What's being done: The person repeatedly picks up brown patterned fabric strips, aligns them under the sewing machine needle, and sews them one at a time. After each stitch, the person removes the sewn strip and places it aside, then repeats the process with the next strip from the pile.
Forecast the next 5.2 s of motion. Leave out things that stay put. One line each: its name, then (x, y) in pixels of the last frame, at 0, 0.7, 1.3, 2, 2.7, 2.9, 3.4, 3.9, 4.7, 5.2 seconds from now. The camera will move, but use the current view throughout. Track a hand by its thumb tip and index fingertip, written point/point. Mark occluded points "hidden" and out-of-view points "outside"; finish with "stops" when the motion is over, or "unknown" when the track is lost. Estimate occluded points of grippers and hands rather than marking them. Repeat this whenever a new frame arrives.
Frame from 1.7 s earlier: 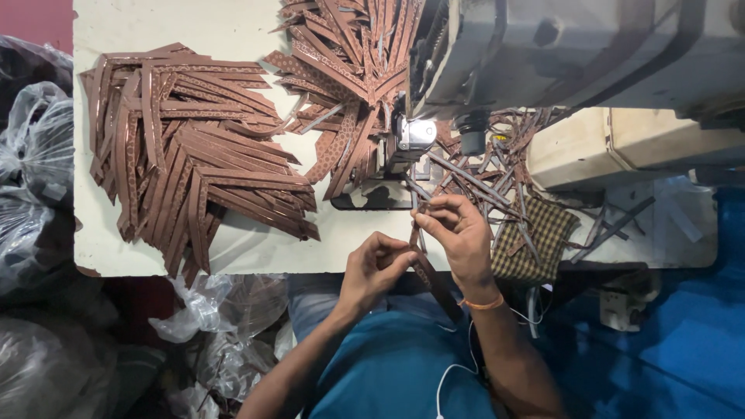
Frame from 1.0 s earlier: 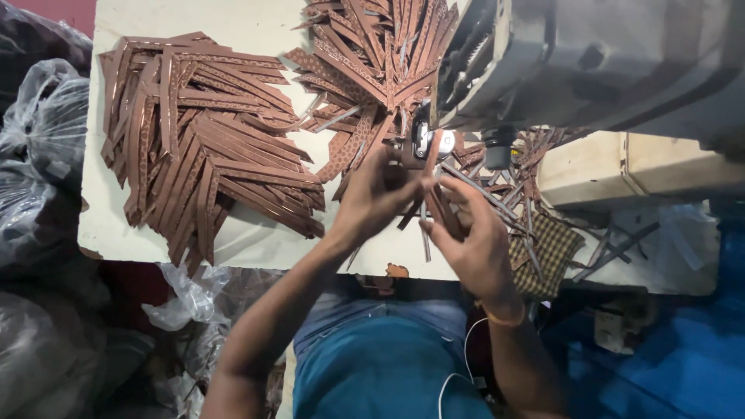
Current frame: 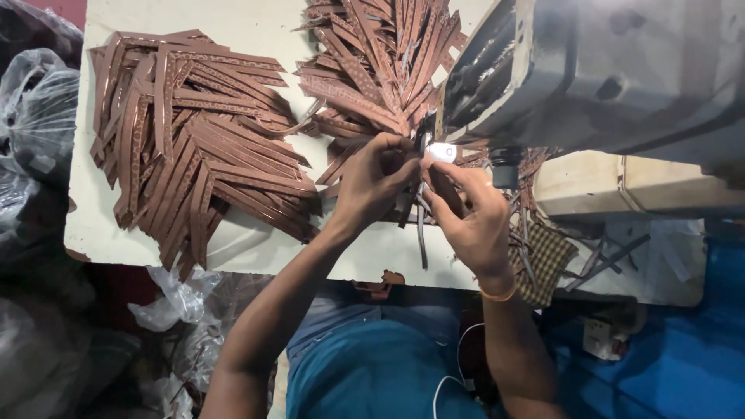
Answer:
brown patterned V-shaped strip: (425, 170) (428, 165) (433, 146) (431, 142) (420, 152) (419, 151) (425, 141) (419, 94) (418, 85) (418, 54)
left hand: (418, 163)/(411, 151) (423, 165)/(415, 145) (427, 159)/(423, 117) (410, 162)/(407, 139) (423, 175)/(424, 153) (422, 172)/(424, 153) (415, 148)/(423, 135) (409, 99)/(413, 105) (408, 82)/(416, 92) (404, 45)/(414, 56)
right hand: (431, 194)/(437, 163) (432, 195)/(433, 183) (451, 182)/(440, 156) (429, 194)/(430, 166) (471, 168)/(463, 143) (467, 175)/(465, 155) (651, 214)/(663, 202) (673, 269)/(684, 259) (604, 276)/(611, 268) (610, 277)/(618, 268)

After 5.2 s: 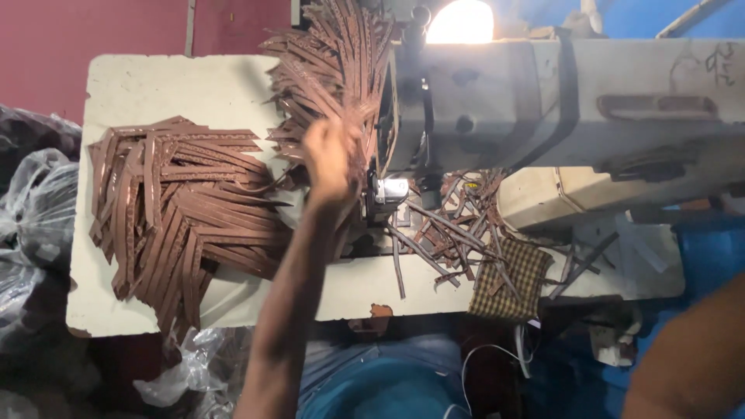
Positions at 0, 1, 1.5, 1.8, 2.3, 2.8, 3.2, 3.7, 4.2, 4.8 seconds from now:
brown patterned V-shaped strip: (355, 122) (314, 80) (327, 70) (325, 76) (333, 71) (336, 87) (336, 74) (310, 70) (300, 70) (276, 97)
left hand: (342, 117)/(353, 125) (301, 81)/(311, 86) (318, 69)/(324, 69) (315, 73)/(320, 75) (323, 67)/(328, 71) (327, 81)/(335, 86) (323, 72)/(331, 74) (300, 63)/(302, 67) (298, 64)/(307, 71) (273, 104)/(270, 104)
right hand: (566, 286)/(570, 276) (528, 226)/(532, 214) (415, 173)/(417, 161) (416, 163)/(412, 158) (409, 166)/(408, 162) (423, 128)/(403, 119) (424, 129)/(409, 116) (438, 140)/(430, 125) (391, 123)/(390, 100) (426, 151)/(430, 123)

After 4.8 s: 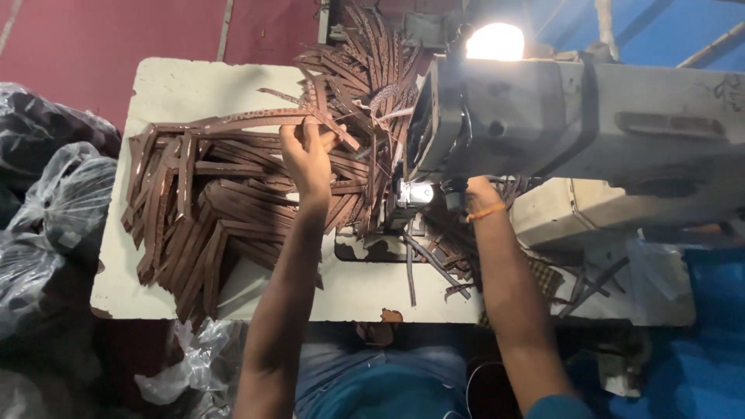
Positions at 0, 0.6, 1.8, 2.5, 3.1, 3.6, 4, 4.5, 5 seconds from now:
brown patterned V-shaped strip: (312, 115) (323, 127) (352, 164) stops
brown patterned V-shaped strip: (222, 223) (222, 223) (222, 223) (222, 223) (222, 223) (204, 274) (218, 277) (385, 318) (387, 307)
thin gray strip: hidden hidden (443, 239) (524, 217) (415, 272) (412, 295) (405, 306) (392, 304) (389, 286)
left hand: (307, 121)/(304, 121) (318, 130)/(323, 134) (349, 244)/(339, 223) (405, 284)/(405, 272) (410, 309)/(414, 313) (238, 257)/(228, 264) (246, 277)/(245, 269) (386, 313)/(393, 300) (385, 297)/(390, 284)
right hand: (446, 172)/(451, 146) (451, 147)/(450, 142) (468, 242)/(476, 245) (521, 221)/(526, 216) (422, 279)/(416, 267) (417, 297)/(409, 288) (405, 316)/(401, 307) (399, 329)/(390, 312) (398, 329)/(397, 316)

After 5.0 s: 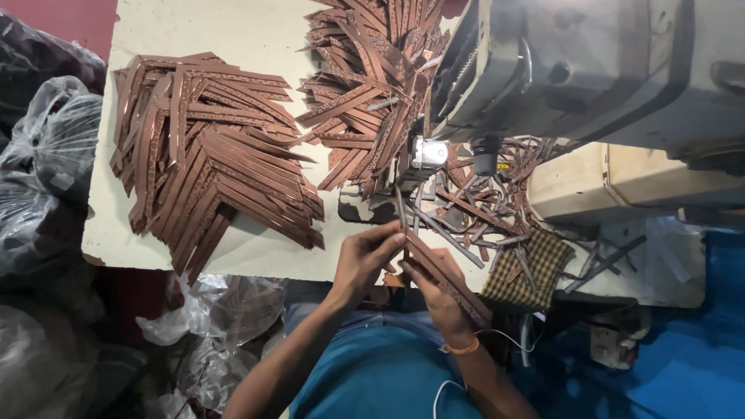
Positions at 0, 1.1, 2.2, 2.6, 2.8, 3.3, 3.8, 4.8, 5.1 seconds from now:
brown patterned V-shaped strip: (412, 241) (422, 260) (431, 267) (430, 273) (430, 271) (431, 268) (415, 248) (411, 174) (403, 167)
thin gray strip: (403, 227) (417, 239) (417, 243) (416, 240) (415, 240) (418, 239) (414, 222) (417, 159) (415, 159)
left hand: (399, 237)/(404, 226) (416, 275)/(419, 263) (412, 280)/(419, 274) (408, 273)/(413, 268) (409, 274)/(411, 271) (417, 282)/(413, 272) (409, 265)/(403, 256) (412, 174)/(398, 167) (412, 172)/(400, 162)
right hand: (409, 271)/(410, 258) (428, 256)/(425, 248) (429, 251)/(436, 239) (427, 243)/(434, 233) (428, 239)/(436, 228) (433, 234)/(446, 228) (423, 253)/(419, 241) (421, 209)/(430, 173) (421, 205)/(429, 168)

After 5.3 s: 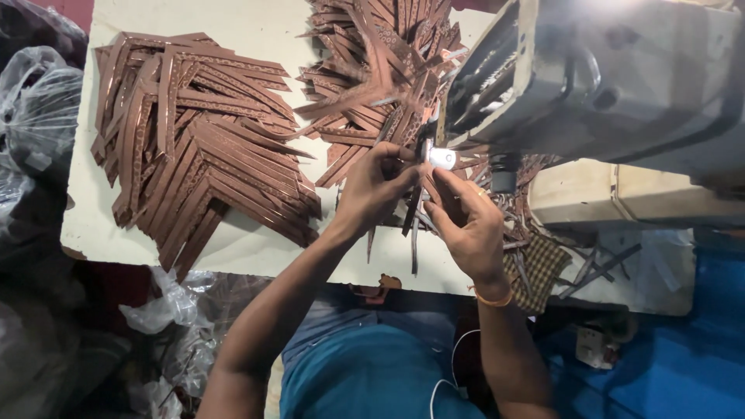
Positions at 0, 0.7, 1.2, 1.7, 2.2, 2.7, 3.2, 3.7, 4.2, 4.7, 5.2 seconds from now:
brown patterned V-shaped strip: (424, 173) (420, 162) (423, 155) (423, 151) (425, 153) (426, 154) (422, 160) (419, 159) (412, 152) (421, 129) (429, 113)
thin gray strip: (425, 155) hidden hidden hidden hidden hidden hidden hidden (401, 70) (411, 64) (429, 55)
left hand: (419, 170)/(408, 159) (408, 152)/(411, 151) (415, 162)/(410, 146) (414, 157)/(414, 136) (411, 167)/(407, 148) (414, 165)/(409, 148) (415, 125)/(410, 132) (412, 177)/(415, 161) (416, 173)/(415, 152) (406, 146)/(417, 150) (426, 119)/(433, 136)
right hand: (428, 205)/(439, 167) (434, 178)/(432, 175) (434, 189)/(431, 168) (444, 185)/(434, 159) (450, 194)/(447, 176) (433, 210)/(431, 190) (415, 209)/(416, 179) (465, 189)/(458, 168) (463, 211)/(461, 189) (693, 217)/(702, 206) (645, 231)/(646, 225)

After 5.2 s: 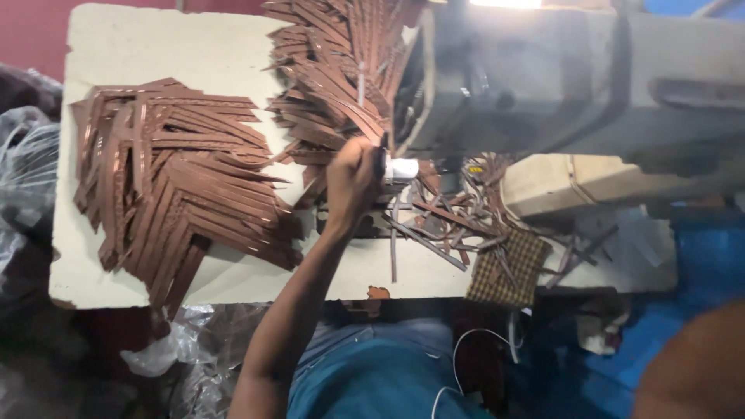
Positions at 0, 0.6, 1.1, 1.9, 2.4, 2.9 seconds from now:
brown patterned V-shaped strip: (375, 137) (352, 157) stops
thin gray strip: (361, 88) (338, 90) stops
thin gray strip: hidden (448, 220) (444, 219) (425, 205) (387, 242) (377, 249)
left hand: (372, 143)/(381, 157) (327, 209)/(327, 200) (343, 250)/(339, 240) (399, 253)/(400, 247) (359, 251)/(364, 244) (385, 273)/(372, 236)
right hand: (579, 214)/(581, 209) (506, 227)/(507, 224) (470, 213)/(465, 203) (410, 232)/(409, 220) (392, 275)/(381, 265) (386, 251)/(381, 240)

